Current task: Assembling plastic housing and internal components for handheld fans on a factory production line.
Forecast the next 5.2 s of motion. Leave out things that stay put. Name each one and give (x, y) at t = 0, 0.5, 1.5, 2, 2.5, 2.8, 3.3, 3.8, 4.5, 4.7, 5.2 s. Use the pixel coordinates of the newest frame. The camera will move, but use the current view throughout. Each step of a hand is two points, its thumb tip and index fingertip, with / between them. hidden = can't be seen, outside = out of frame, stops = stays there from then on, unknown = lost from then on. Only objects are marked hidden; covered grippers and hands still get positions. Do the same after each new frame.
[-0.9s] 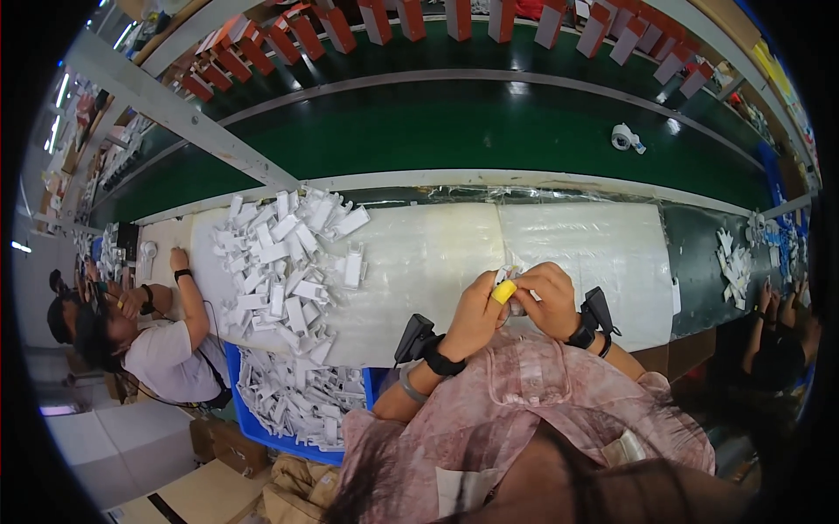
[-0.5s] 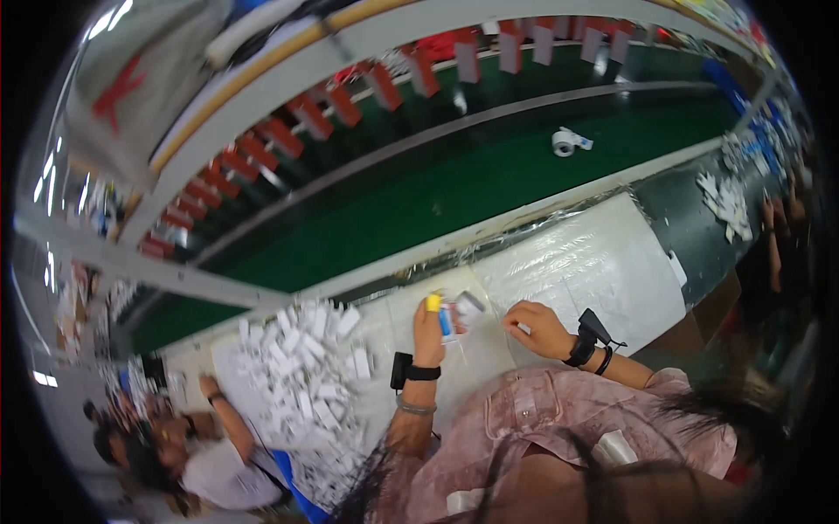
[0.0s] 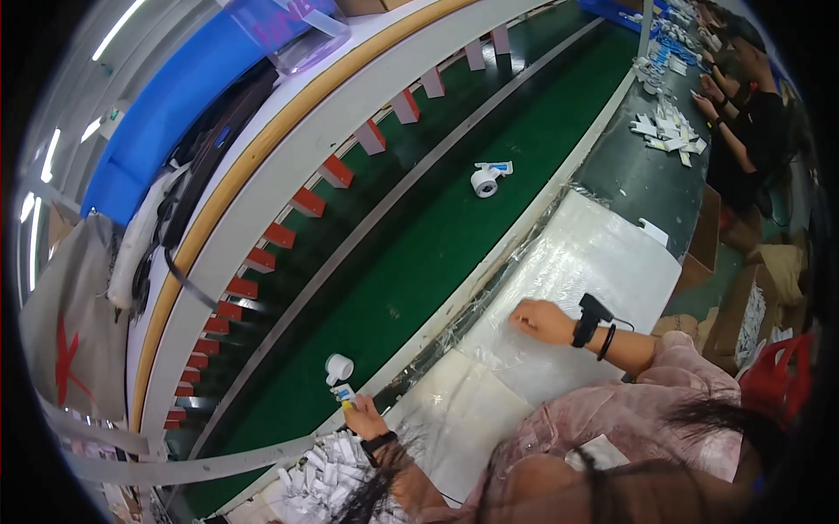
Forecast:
white handheld fan assembly with blue battery: (341, 381) (319, 400) stops
white handheld fan assembly with blue battery: (489, 177) (484, 182) (512, 415) (478, 432) (468, 442) (472, 446) (476, 456) (476, 454) (468, 459) (470, 460) (475, 462)
left hand: (346, 404)/(346, 398) (427, 405)/(429, 397) (517, 398)/(500, 373) (502, 415)/(482, 406) (496, 424)/(476, 409) (499, 426)/(480, 405) (486, 422)/(483, 405) (488, 424)/(482, 404) (490, 434)/(480, 406) (495, 434)/(480, 407) (500, 437)/(488, 408)
right hand: (519, 325)/(515, 322) (483, 176)/(495, 172) (499, 396)/(490, 392) (512, 400)/(496, 387) (519, 421)/(511, 416) (514, 413)/(508, 408) (510, 408)/(503, 401) (508, 420)/(501, 417) (509, 423)/(504, 421) stops

